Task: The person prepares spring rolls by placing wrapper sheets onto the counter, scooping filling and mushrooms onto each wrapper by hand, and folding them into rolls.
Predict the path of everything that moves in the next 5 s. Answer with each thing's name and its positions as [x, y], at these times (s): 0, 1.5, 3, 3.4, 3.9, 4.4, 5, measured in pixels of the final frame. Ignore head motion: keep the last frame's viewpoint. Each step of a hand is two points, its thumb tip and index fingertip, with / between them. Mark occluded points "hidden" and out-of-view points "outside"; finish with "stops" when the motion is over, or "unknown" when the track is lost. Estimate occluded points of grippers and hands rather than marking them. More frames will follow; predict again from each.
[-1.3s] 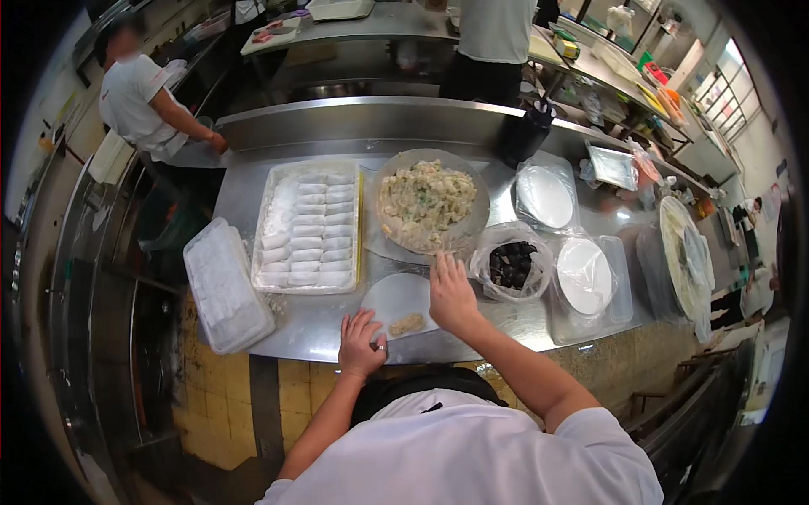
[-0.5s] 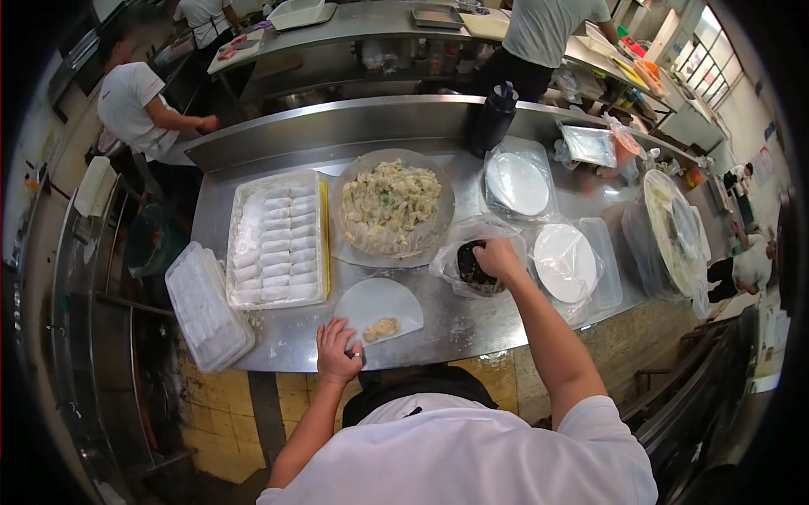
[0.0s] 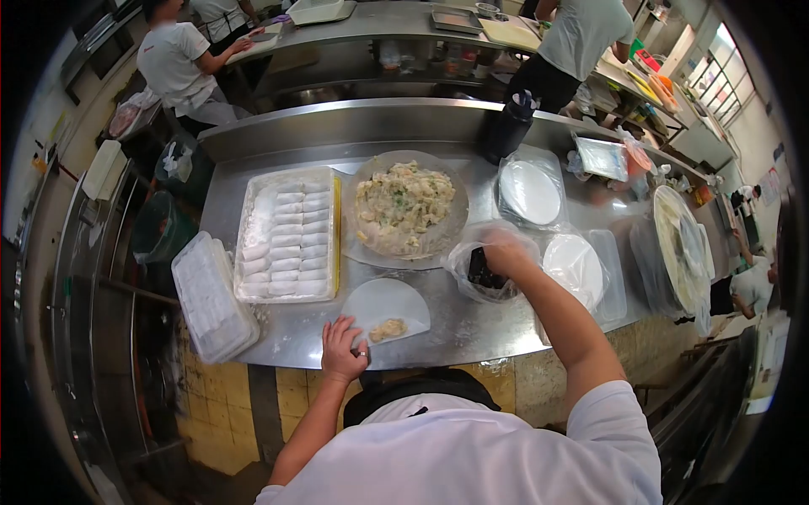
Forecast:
dark mushroom piece: hidden [440, 307] [390, 328] [391, 327] hidden hidden hidden
left hand: [363, 344]/[359, 332] [361, 344]/[358, 332] [355, 326]/[347, 327] [369, 353]/[366, 354] [388, 339]/[386, 334] [385, 350]/[376, 325] [385, 364]/[383, 331]
right hand: [494, 256]/[489, 252] [443, 315]/[440, 304] [419, 312]/[420, 314] [413, 329]/[418, 329] [405, 339]/[404, 335] [399, 346]/[397, 340] [406, 352]/[397, 334]

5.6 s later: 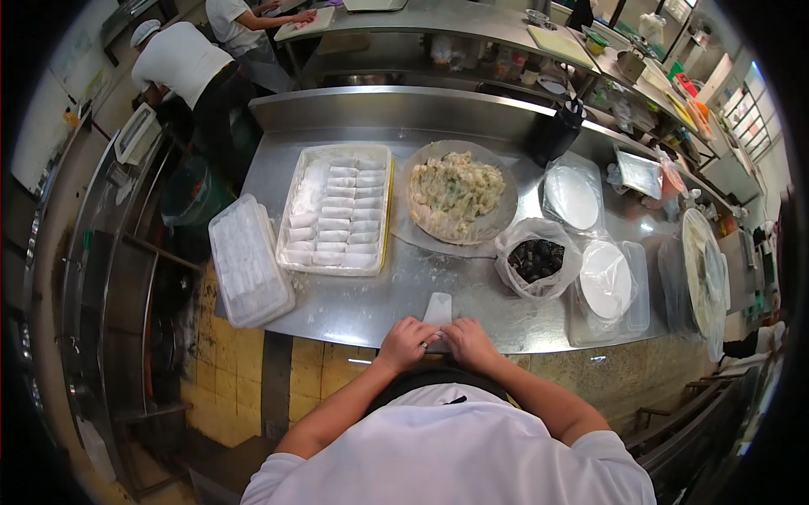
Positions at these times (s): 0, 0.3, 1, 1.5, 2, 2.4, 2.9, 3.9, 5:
round white spring roll wrapper: [437, 316] [440, 312] [438, 309] [440, 312] [438, 317] [439, 321] [440, 320] [433, 303] [294, 197]
left hand: [433, 340]/[434, 332] [436, 323]/[434, 323] [431, 318]/[432, 310] [432, 327]/[439, 310] [432, 331]/[437, 314] [434, 332]/[436, 315] [432, 332]/[436, 316] [432, 306]/[433, 293] [386, 311]/[376, 296]
right hand: [447, 342]/[445, 332] [446, 331]/[446, 323] [447, 325]/[445, 315] [461, 282]/[468, 259] [451, 274]/[438, 254] [462, 315]/[430, 307] [458, 317]/[436, 303] [444, 314]/[441, 295] [299, 202]/[297, 191]

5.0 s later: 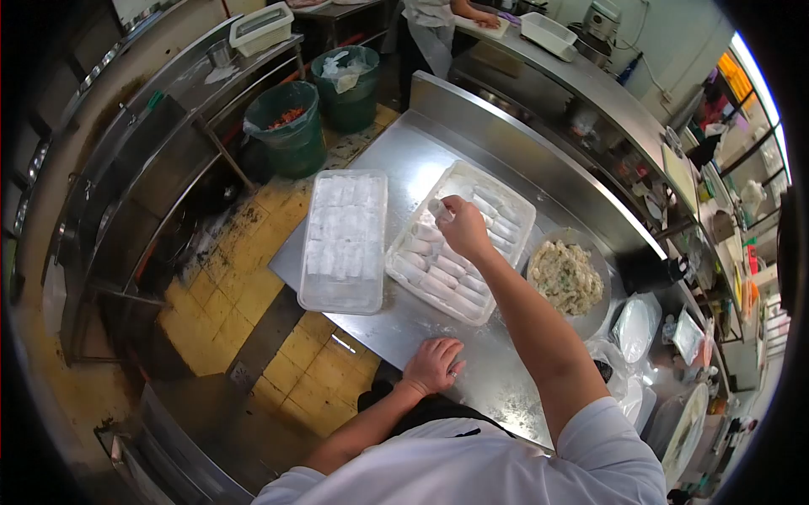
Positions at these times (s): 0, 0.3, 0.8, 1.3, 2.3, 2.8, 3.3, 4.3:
round white spring roll wrapper: hidden hidden hidden [636, 423] [632, 430] [587, 443] [514, 382] [501, 361]
left hand: [461, 363]/[461, 345] [460, 364]/[460, 345] [464, 371]/[466, 352] [493, 391]/[501, 376] [548, 424]/[561, 413] [534, 431]/[560, 418] [472, 380]/[485, 375] [471, 379]/[459, 375]
right hand: [441, 218]/[441, 204] [434, 228]/[432, 212] [488, 372]/[493, 359] [537, 424]/[544, 414] [595, 437]/[599, 437] [552, 444]/[557, 442] [506, 412]/[508, 408] [499, 392]/[515, 379]

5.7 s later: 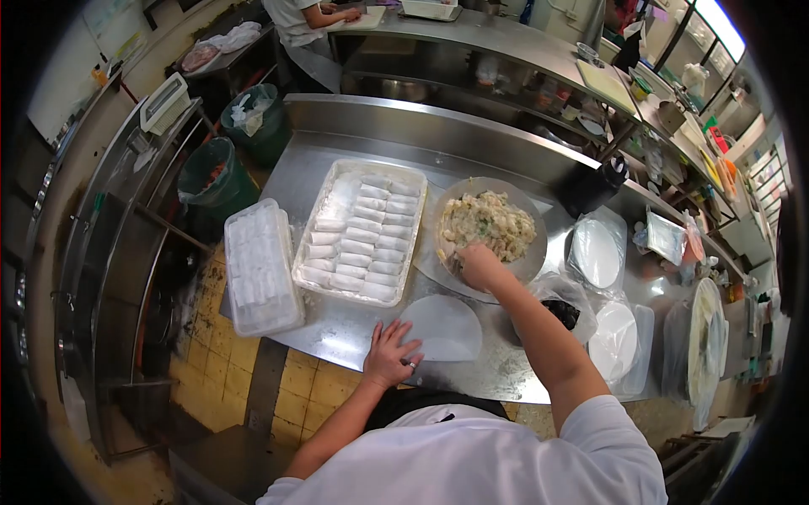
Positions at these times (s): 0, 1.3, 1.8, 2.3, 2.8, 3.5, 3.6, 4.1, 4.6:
portion of pale filling: hidden hidden hidden [456, 312] [445, 329] [431, 348] [433, 348] stops
right hand: [467, 263]/[462, 261] [462, 267]/[460, 266] [482, 265]/[481, 262] [453, 305]/[448, 305] [432, 354]/[426, 350] [444, 354]/[444, 348] [450, 353]/[447, 346] [449, 357]/[447, 344] [432, 302]/[433, 297]

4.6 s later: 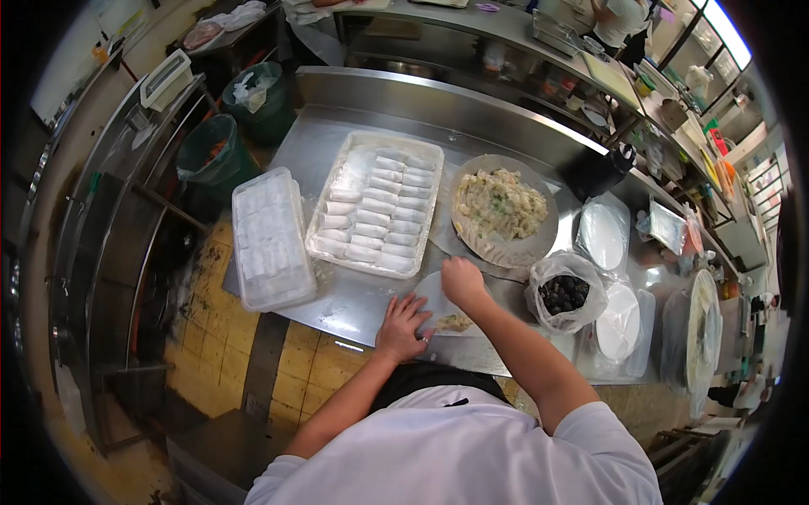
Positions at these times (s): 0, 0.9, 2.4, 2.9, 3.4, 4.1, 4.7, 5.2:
dark mushroom piece: hidden hidden hidden hidden hidden hidden [556, 284] [472, 321]
right hand: [446, 276]/[447, 272] [469, 325]/[468, 321] [550, 269]/[544, 279] [548, 264]/[544, 262] [543, 266]/[537, 261] [540, 271]/[536, 271] [565, 280]/[558, 278] [479, 325]/[472, 320]

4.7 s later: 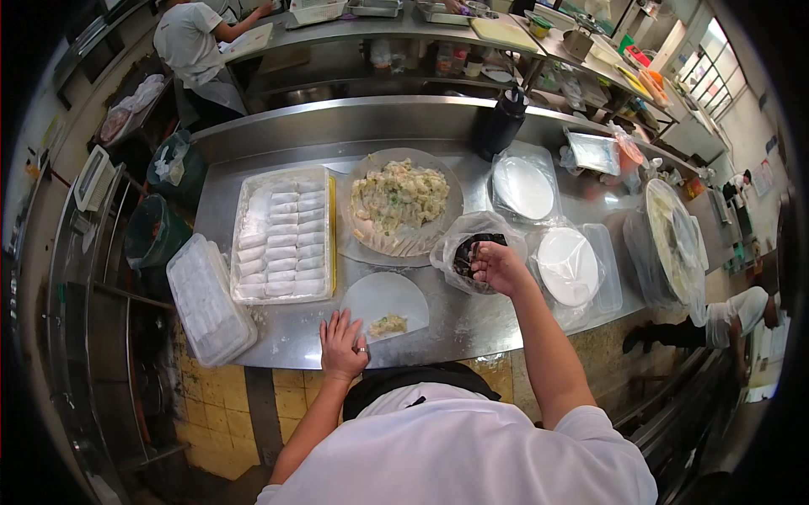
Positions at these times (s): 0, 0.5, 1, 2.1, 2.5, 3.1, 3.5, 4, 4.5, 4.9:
dark mushroom piece: [474, 254] [402, 318] [384, 325] [388, 326] [388, 326] [388, 326] hidden hidden hidden hidden
dark mushroom piece: hidden hidden hidden hidden hidden [445, 295] [385, 324] stops
right hand: [481, 247]/[474, 248] [407, 319]/[400, 316] [392, 329]/[390, 325] [462, 269]/[466, 267] [474, 260]/[475, 258] [456, 293]/[455, 293] [400, 331]/[397, 324] [390, 321]/[386, 315] [385, 320]/[380, 316] [384, 321]/[378, 318]

